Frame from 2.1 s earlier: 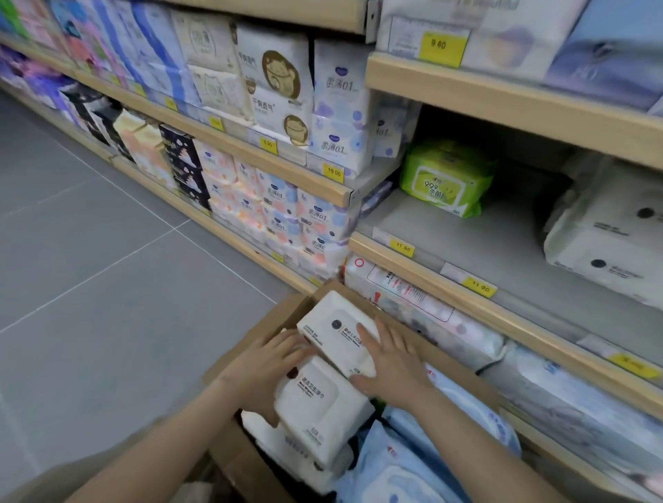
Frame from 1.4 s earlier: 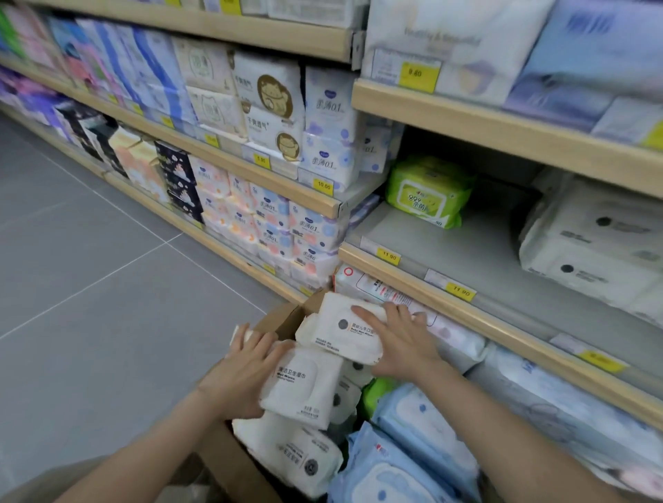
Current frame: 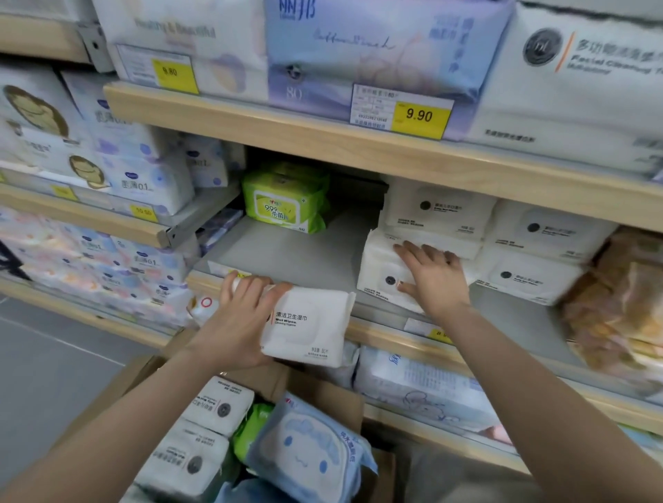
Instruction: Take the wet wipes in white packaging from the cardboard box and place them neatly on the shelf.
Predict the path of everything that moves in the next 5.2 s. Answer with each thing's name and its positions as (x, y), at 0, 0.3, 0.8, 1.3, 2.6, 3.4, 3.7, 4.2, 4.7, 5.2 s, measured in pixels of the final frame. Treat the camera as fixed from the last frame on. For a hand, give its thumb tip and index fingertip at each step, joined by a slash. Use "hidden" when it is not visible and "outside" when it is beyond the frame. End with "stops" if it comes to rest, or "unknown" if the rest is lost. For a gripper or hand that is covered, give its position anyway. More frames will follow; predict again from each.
white wet wipes pack: (409, 274) (423, 269) (440, 268) (440, 268) (425, 265) (417, 266) (414, 267) (411, 266) stops
white wet wipes pack: (290, 324) (308, 321) (328, 322) (360, 348) (557, 301) (555, 290) (546, 289) (547, 290) (550, 289) (550, 299)
left hand: (276, 355)/(282, 286) (296, 352)/(300, 287) (309, 358)/(316, 281) (325, 360)/(284, 244) (447, 268)/(456, 239) (434, 289)/(461, 250) (433, 290)/(460, 250) (420, 287)/(444, 252) (436, 279)/(442, 248) (296, 313)/(282, 305)
right hand: (405, 291)/(401, 250) (425, 289)/(417, 251) (367, 312)/(366, 272) (393, 338)/(401, 298) (539, 323)/(525, 253) (483, 297)/(488, 257) (485, 286)/(491, 259) (507, 301)/(521, 275) (511, 296)/(523, 265) (355, 322)/(359, 289)

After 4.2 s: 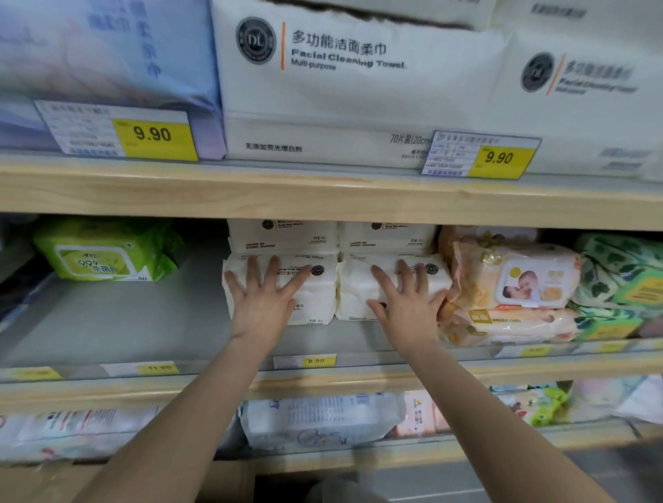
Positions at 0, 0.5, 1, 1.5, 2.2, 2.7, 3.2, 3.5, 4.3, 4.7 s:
white wet wipes pack: (282, 287) (280, 288) (288, 271) stops
left hand: (286, 312)/(300, 269) (296, 301)/(297, 266) (87, 421)/(75, 410) outside outside outside unknown
right hand: (371, 303)/(377, 272) (371, 298)/(375, 263) (187, 396)/(192, 348) outside outside outside outside outside outside outside

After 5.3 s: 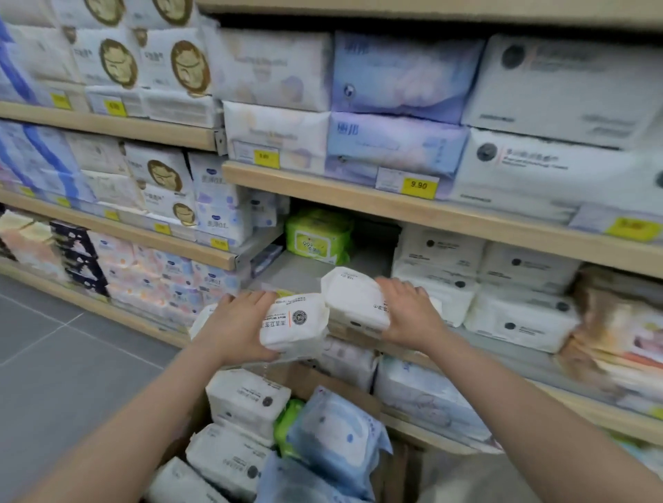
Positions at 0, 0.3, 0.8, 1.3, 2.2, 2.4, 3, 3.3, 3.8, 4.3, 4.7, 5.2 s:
white wet wipes pack: (264, 326) (320, 308) (318, 321) (323, 321) (370, 333) (369, 335) (506, 319) (541, 314) (543, 323) (545, 324) (534, 325) (532, 328)
white wet wipes pack: (373, 303) (423, 290) (418, 302) (422, 306) (439, 302) (439, 302) (414, 295) (418, 307) (415, 309) (396, 305) (391, 306) (395, 311)
left hand: (281, 355)/(279, 299) (331, 335)/(329, 283) (327, 347)/(327, 302) (333, 348)/(335, 304) (346, 365)/(346, 314) (357, 363)/(359, 313) (428, 312)/(436, 291) (437, 337)/(461, 298) (458, 342)/(482, 303) (437, 331)/(447, 298) (426, 322)/(432, 282) (436, 325)/(443, 285)
right hand: (374, 327)/(375, 275) (428, 317)/(423, 266) (427, 327)/(419, 278) (433, 322)/(410, 279) (402, 350)/(381, 301) (388, 367)/(368, 306) (518, 349)/(505, 297) (549, 342)/(543, 292) (553, 353)/(548, 306) (552, 352)/(537, 292) (537, 341)/(514, 289) (519, 352)/(504, 298)

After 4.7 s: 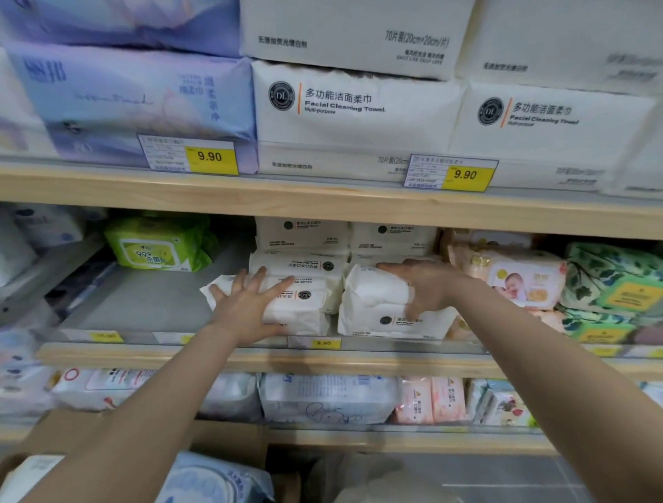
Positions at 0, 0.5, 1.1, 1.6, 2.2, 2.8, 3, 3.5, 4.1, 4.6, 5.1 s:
white wet wipes pack: (269, 304) (279, 305) (292, 306) (300, 306) (305, 301) stops
white wet wipes pack: (31, 477) (31, 477) (31, 477) (31, 477) (31, 477) outside outside outside outside outside outside
left hand: (291, 325)/(292, 273) (304, 324)/(305, 274) (325, 319)/(322, 273) (314, 324)/(303, 271) outside outside outside outside outside outside outside
right hand: (407, 315)/(379, 261) (395, 329)/(371, 274) (380, 311)/(374, 271) (363, 311)/(367, 268) (55, 423)/(72, 384) outside/(49, 465) outside/(68, 455) outside outside outside outside

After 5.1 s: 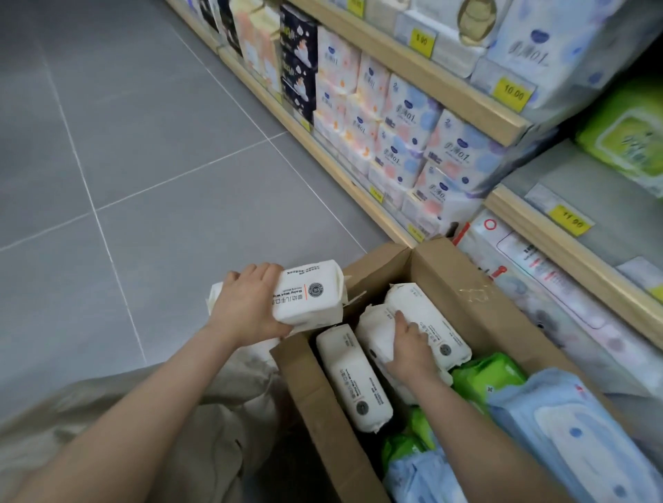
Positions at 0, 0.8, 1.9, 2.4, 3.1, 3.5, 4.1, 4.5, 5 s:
white wet wipes pack: (280, 299) (556, 277) outside outside outside outside outside hidden outside
white wet wipes pack: (394, 351) outside outside outside outside stops
left hand: (291, 328)/(281, 278) (559, 334)/(555, 235) outside outside outside outside outside outside outside
right hand: (383, 358)/(402, 308) outside outside outside outside outside outside unknown

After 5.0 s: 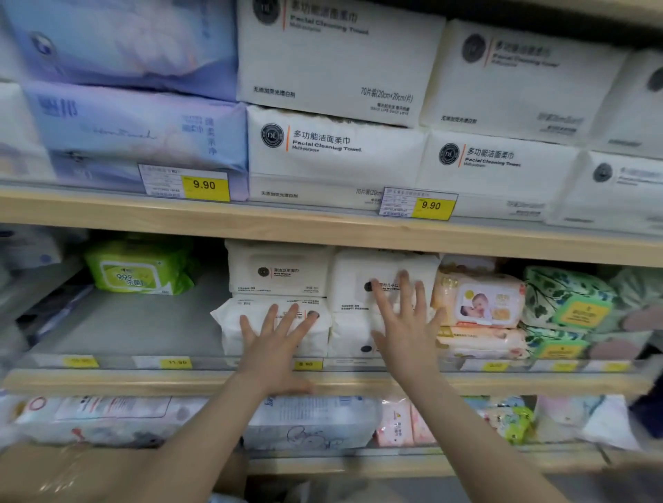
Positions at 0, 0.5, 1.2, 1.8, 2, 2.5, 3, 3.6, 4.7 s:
white wet wipes pack: (272, 327) (273, 326) (277, 324) (295, 321) (295, 321) (295, 321) hidden hidden hidden
white wet wipes pack: (383, 285) (384, 278) (378, 271) (378, 271) (378, 271) hidden hidden hidden hidden
left hand: (320, 387)/(315, 308) (322, 361)/(310, 296) (305, 335)/(281, 285) (210, 351)/(203, 325) (60, 424)/(55, 398) outside outside outside outside
right hand: (375, 342)/(377, 286) (337, 298)/(400, 264) (304, 307)/(315, 276) (270, 326)/(276, 299) (161, 372)/(170, 344) outside outside outside outside

